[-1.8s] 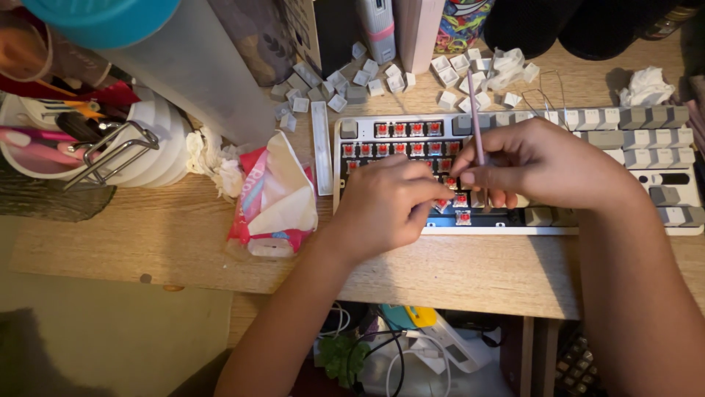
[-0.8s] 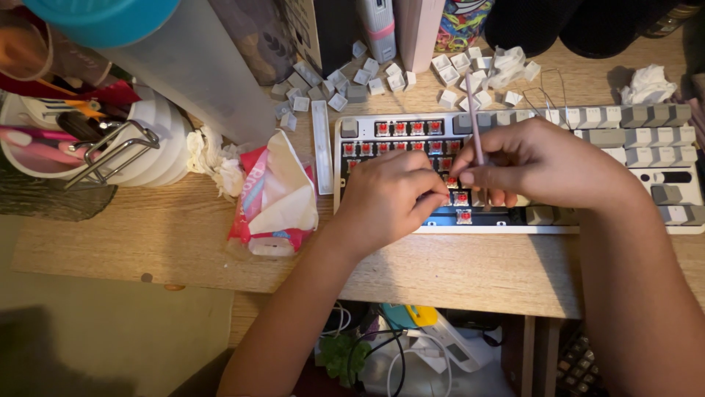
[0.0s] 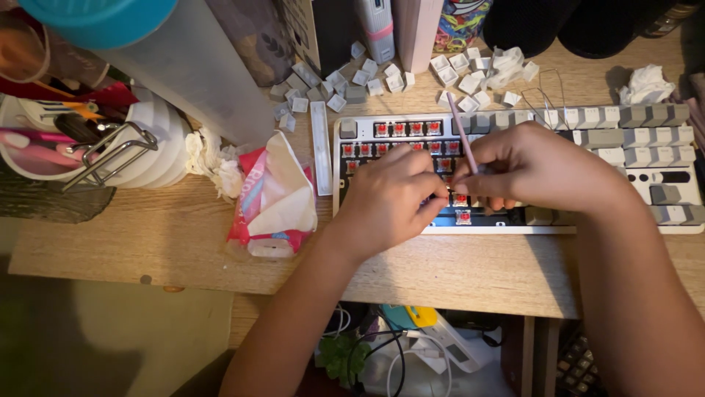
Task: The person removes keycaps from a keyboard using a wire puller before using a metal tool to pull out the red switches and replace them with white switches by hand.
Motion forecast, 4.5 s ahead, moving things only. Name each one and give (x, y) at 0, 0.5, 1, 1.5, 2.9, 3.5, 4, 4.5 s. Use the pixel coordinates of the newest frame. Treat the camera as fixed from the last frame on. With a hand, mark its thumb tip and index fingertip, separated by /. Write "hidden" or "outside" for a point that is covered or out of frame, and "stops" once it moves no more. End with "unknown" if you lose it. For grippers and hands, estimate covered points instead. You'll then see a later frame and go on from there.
red and white keyboard switch: (442, 200) (444, 198) (443, 199) (443, 195) (442, 194) (441, 194) (443, 190) (450, 185)
left hand: (444, 202)/(435, 196) (447, 203)/(439, 193) (444, 201)/(437, 194) (443, 191)/(433, 187) (440, 184)/(430, 184) (440, 183)/(430, 184) (440, 179)/(438, 177) (455, 192)/(448, 180)

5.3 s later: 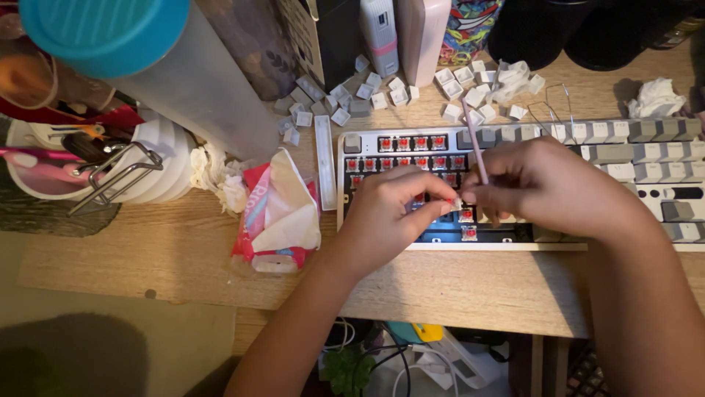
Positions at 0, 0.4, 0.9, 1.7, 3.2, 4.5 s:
thin pink cleaning brush: (479, 160) (474, 160) (490, 151) (483, 155) (476, 159) (534, 159)
left hand: (448, 207)/(451, 194) (454, 207)/(455, 183) (438, 200)/(445, 188) (447, 216)/(454, 205) (455, 221)/(444, 219) (482, 177)/(481, 171)
right hand: (467, 198)/(462, 193) (462, 203)/(460, 194) (474, 200)/(460, 194) (476, 193)/(465, 187) (463, 199)/(463, 192) (511, 186)/(539, 171)

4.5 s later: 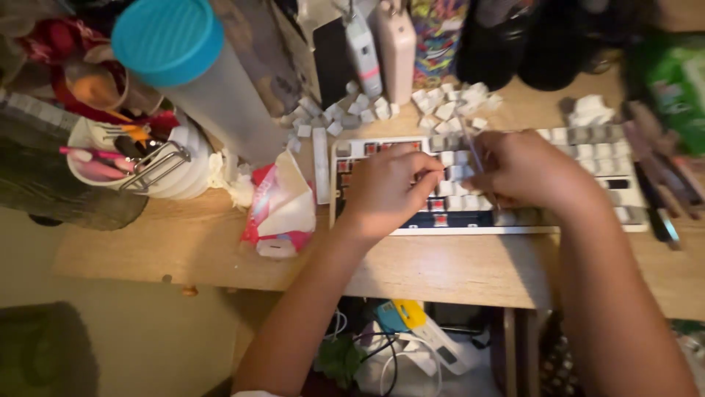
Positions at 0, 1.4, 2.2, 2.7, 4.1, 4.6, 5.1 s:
wire keycap and switch puller: hidden (437, 158) (448, 180) (449, 190) (444, 187) (443, 187) (437, 192)
left hand: (438, 175)/(438, 171) (443, 188)/(438, 173) (441, 195)/(431, 175) (414, 202)/(416, 195) (430, 212)/(419, 200) (435, 208)/(418, 200) (433, 208)/(419, 195)
right hand: (468, 187)/(490, 175) (454, 181)/(450, 168) (439, 202)/(442, 175) (439, 213)/(434, 194) (433, 206)/(435, 185) stops

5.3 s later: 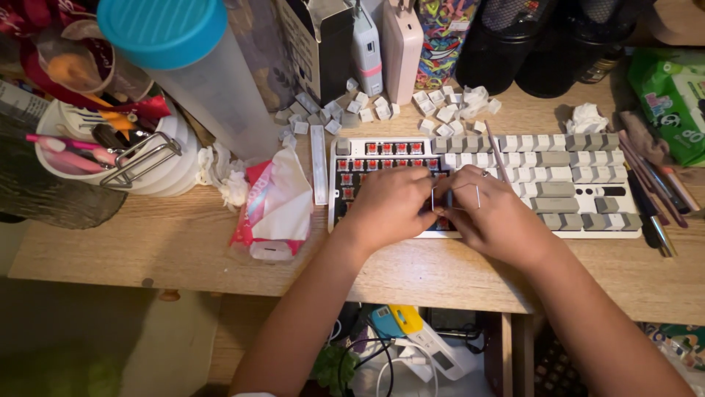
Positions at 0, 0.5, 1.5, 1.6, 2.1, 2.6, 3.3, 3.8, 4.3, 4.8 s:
thin pink cleaning brush: (498, 156) (498, 156) (498, 156) (498, 156) (498, 156) (498, 156) (523, 128) (543, 106) (477, 188) (478, 183)
wire keycap and switch puller: (447, 197) (460, 195) (460, 192) (460, 192) (467, 188) (554, 142) (530, 146) stops
red and white keyboard switch: (438, 209) (438, 209) (438, 209) (438, 209) (437, 204) (446, 173) (467, 145) (446, 147) (442, 147) (440, 158)
left hand: (438, 216)/(427, 198) (433, 215)/(427, 202) (428, 216)/(429, 205) (432, 216)/(427, 206) (432, 212)/(426, 201) (450, 185)/(448, 165) (454, 152)/(471, 133) (432, 145)/(456, 133) (439, 151)/(444, 144) (440, 160)/(440, 152)
right hand: (443, 214)/(445, 195) (446, 213)/(446, 193) (454, 207)/(453, 188) (452, 208)/(452, 188) (455, 206)/(459, 190) (531, 172)/(551, 135) (502, 169)/(512, 160) (508, 135)/(518, 123) (459, 205)/(453, 207) (463, 203)/(455, 205)

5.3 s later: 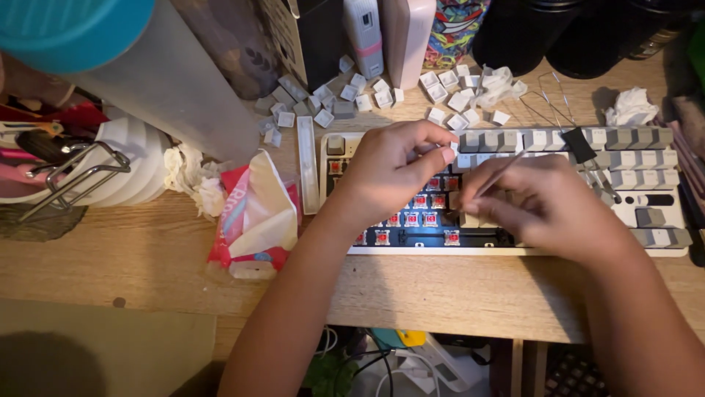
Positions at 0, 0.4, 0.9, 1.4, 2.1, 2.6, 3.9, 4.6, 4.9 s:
thin pink cleaning brush: (492, 180) (492, 182) (508, 163) (493, 177) (474, 185) (600, 107) (603, 138) (569, 156) (587, 149)
red and white keyboard switch: (453, 148) (452, 150) (452, 150) (453, 150) (452, 150) (461, 159) (472, 154) (471, 171) (477, 157)
left hand: (450, 155)/(452, 143) (451, 154)/(451, 143) (450, 156)/(449, 146) (449, 157)/(450, 146) (450, 156)/(451, 144) (460, 168)/(466, 150) (468, 171)/(476, 136) (476, 180)/(477, 157) (475, 172)/(488, 142)
right hand: (476, 203)/(474, 203) (473, 208)/(467, 204) (477, 185)/(477, 184) (464, 204)/(468, 198) (457, 207)/(456, 198) (579, 111)/(581, 103) (547, 130)/(582, 116) (503, 160)/(522, 156) (525, 153)/(544, 153)

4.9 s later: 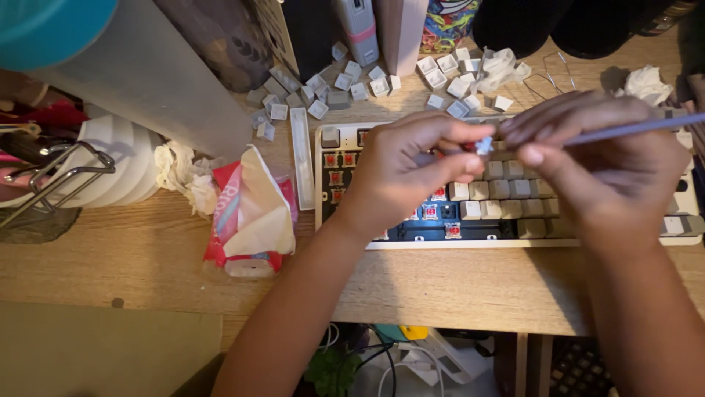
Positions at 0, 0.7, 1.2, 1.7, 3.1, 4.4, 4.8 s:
thin pink cleaning brush: (600, 135) (626, 125) (608, 156) (615, 157) (612, 149) (563, 119) (548, 99)
left hand: (478, 162)/(491, 129) (468, 157)/(489, 135) (467, 144)/(478, 138) (460, 135)/(476, 128) (457, 135)/(473, 133) (458, 135)/(479, 127) (464, 143)/(482, 135)
right hand: (532, 140)/(553, 139) (550, 125)/(583, 128) (524, 161)/(545, 157) (524, 153)/(549, 148) (524, 143)/(531, 141) (530, 133)/(516, 118) (513, 138)/(503, 125)

